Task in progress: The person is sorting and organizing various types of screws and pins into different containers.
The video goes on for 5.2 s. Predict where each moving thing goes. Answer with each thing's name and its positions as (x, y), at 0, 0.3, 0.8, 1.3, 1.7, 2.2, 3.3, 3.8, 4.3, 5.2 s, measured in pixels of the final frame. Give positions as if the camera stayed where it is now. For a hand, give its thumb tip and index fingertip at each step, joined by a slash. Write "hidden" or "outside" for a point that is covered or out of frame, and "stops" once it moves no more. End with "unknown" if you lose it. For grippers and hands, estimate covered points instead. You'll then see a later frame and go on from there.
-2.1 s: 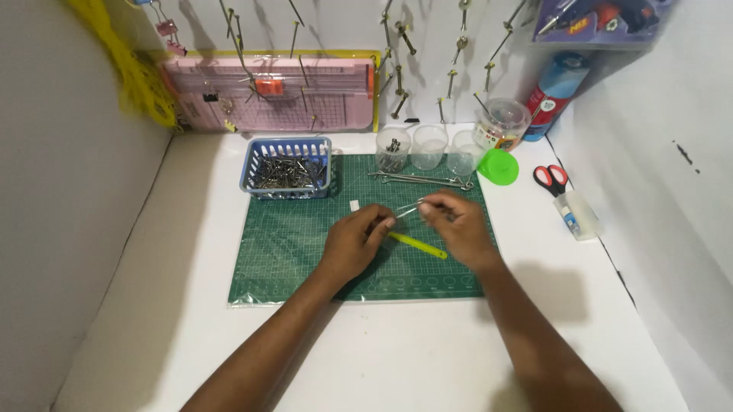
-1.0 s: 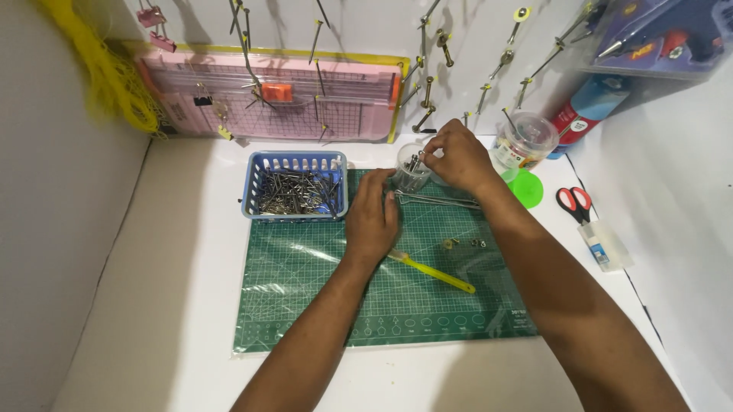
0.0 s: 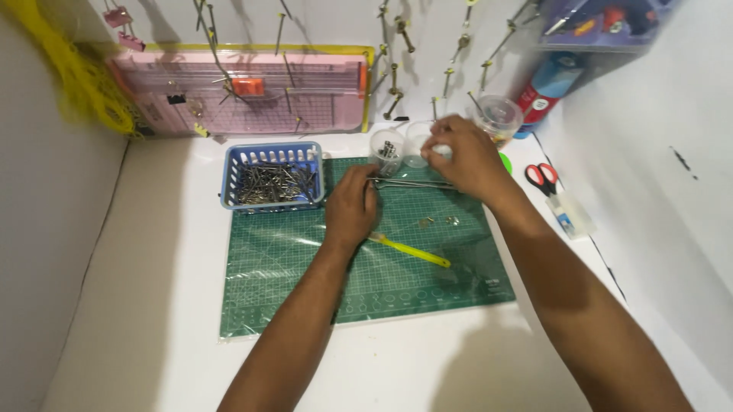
flat metal washer: (425, 222) (425, 222) (425, 222) (429, 221) (423, 220) (424, 223) (423, 211) (416, 204) hidden hidden
small metal nut: (449, 220) (449, 220) (449, 220) (449, 220) (449, 220) (449, 220) (449, 220) (445, 219) (441, 218) (483, 198)
left hand: (370, 184)/(375, 168) (377, 193)/(383, 178) (422, 215)/(426, 206) (431, 224)/(430, 216) (426, 226)/(427, 214) (424, 228)/(423, 223) (424, 214)/(426, 205) (414, 206)/(420, 195) (417, 209)/(418, 202) (391, 179)/(392, 169)
right hand: (428, 156)/(426, 151) (474, 214)/(471, 206) (462, 229)/(460, 212) (458, 228)/(457, 216) (458, 228)/(457, 216) (460, 228)/(457, 219) (462, 227)/(459, 215) (438, 230)/(438, 214) (441, 226)/(438, 217) (490, 198)/(483, 194)

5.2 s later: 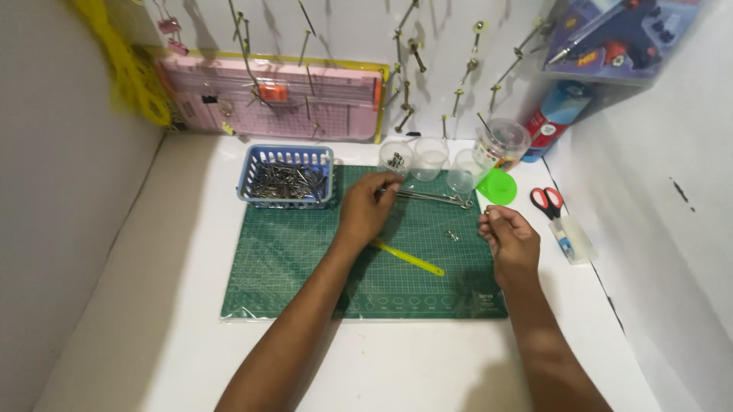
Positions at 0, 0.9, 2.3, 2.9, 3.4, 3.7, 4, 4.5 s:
small metal nut: (487, 213) (440, 194) (414, 150) hidden hidden hidden hidden hidden
left hand: (397, 186)/(399, 178) (390, 158)/(393, 161) (372, 188)/(372, 157) (374, 192)/(387, 167) (368, 193)/(380, 169) (368, 194)/(381, 172) (365, 191)/(378, 171) (364, 203)/(381, 186)
right hand: (493, 213)/(488, 209) (437, 194)/(436, 189) (413, 153)/(411, 147) (447, 238)/(452, 220) (449, 233)/(450, 227) stops

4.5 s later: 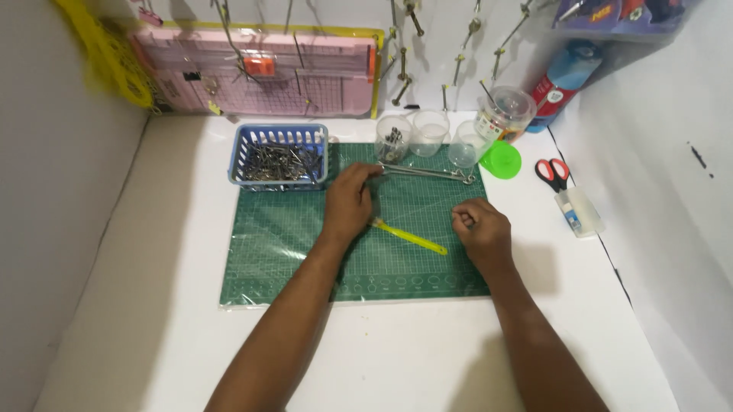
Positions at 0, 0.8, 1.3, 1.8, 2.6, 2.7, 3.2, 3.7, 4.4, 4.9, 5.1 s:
metal tweezers: hidden hidden hidden hidden hidden hidden hidden (418, 162) (447, 169) (450, 155) (450, 122)
small metal nut: (460, 215) (456, 214) (398, 132) hidden hidden hidden hidden hidden hidden hidden hidden
left hand: (362, 188)/(379, 169) (362, 190)/(378, 174) (359, 182)/(372, 162) (362, 182)/(374, 163) (295, 178)/(302, 157) (261, 186)/(261, 164) (263, 191)/(265, 169) (268, 186)/(275, 163) (378, 159)/(379, 128) (401, 171)/(385, 137) (399, 170)/(386, 134)
right hand: (455, 216)/(456, 209) (454, 220)/(455, 213) (400, 139)/(403, 133) (409, 126)/(408, 118) (385, 180)/(384, 172) (334, 171)/(336, 166) (311, 172)/(327, 171) (404, 161)/(414, 157) (441, 168)/(443, 162) (444, 158)/(442, 159) (448, 115)/(445, 117)

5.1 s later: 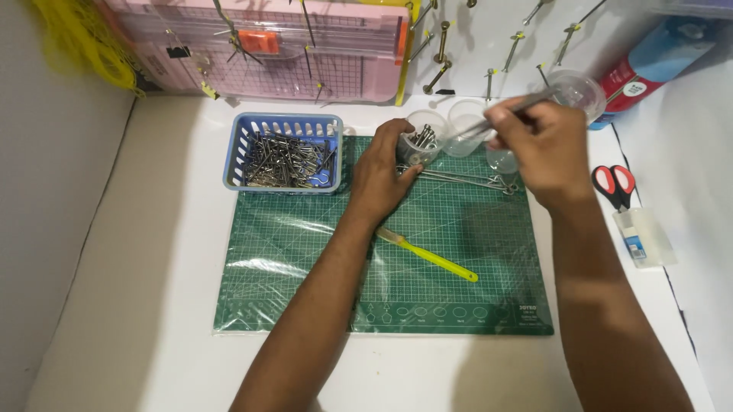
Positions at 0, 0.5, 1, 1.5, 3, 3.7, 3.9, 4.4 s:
metal tweezers: (495, 120) (449, 112) (453, 117) (453, 115) (457, 119) (504, 111) (559, 179) (536, 238)
flat metal washer: hidden hidden hidden hidden hidden (424, 149) (522, 225) (522, 361)
left hand: (422, 171)/(409, 128) (394, 163)/(397, 110) (394, 162)/(397, 114) (395, 163)/(396, 113) (386, 152)/(396, 124) (386, 152)/(396, 125) (385, 156)/(394, 129) (341, 194)/(352, 171)
right hand: (494, 112)/(489, 112) (442, 113)/(447, 113) (446, 115)/(448, 115) (443, 119)/(445, 114) (450, 123)/(448, 119) (508, 104)/(509, 101) (555, 177)/(557, 176) (546, 237)/(545, 234)

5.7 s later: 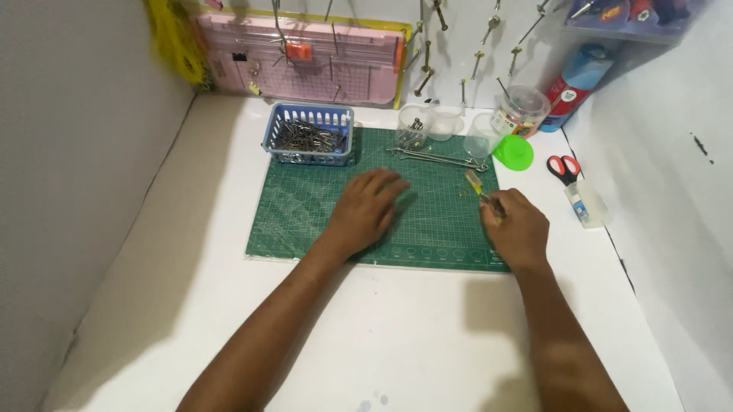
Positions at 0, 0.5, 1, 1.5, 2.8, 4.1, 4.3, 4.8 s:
blue plastic basket of nails: (309, 133) (315, 132) (339, 152) (386, 176) (398, 179) stops
metal tweezers: (493, 206) (471, 212) (476, 209) (499, 200) (340, 131) (465, 156) (449, 165) (434, 167)
left hand: (395, 212)/(408, 185) (316, 160)/(322, 148) (341, 180)/(351, 167) (391, 213)/(400, 197) (257, 155)/(268, 143) (374, 160)/(377, 146) (373, 153)/(368, 127) (364, 156)/(356, 131)
right hand: (483, 207)/(487, 201) (466, 215)/(468, 205) (472, 211)/(472, 200) (495, 194)/(492, 186) (337, 119)/(336, 128) (461, 156)/(462, 150) (443, 166)/(443, 162) (430, 167)/(431, 163)

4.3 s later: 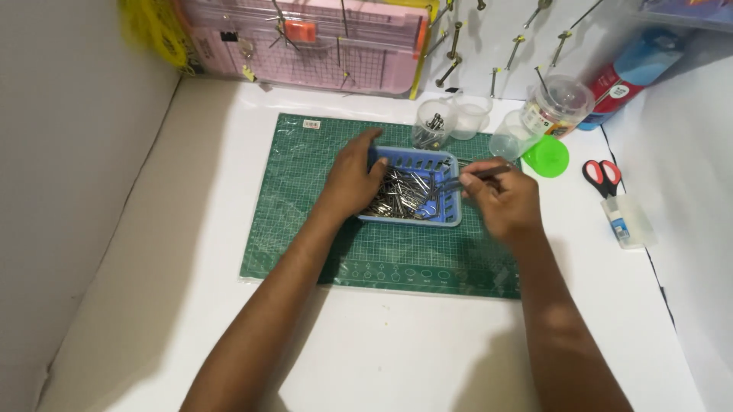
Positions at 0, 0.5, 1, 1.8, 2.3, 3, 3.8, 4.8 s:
metal tweezers: (472, 177) (455, 180) (472, 171) (461, 178) (461, 177) (459, 177) (543, 162) (450, 162)
left hand: (384, 159)/(378, 128) (373, 161)/(364, 131) (398, 184)/(415, 152) (413, 193)/(418, 187) (411, 194)/(416, 187) (413, 195)/(418, 190) (413, 188)/(417, 177) (400, 190)/(411, 175)
right hand: (465, 179)/(465, 173) (450, 180)/(451, 175) (465, 172)/(462, 167) (452, 178)/(450, 178) (455, 178)/(456, 175) (454, 176)/(454, 175) (537, 155)/(538, 156) (448, 160)/(449, 157)

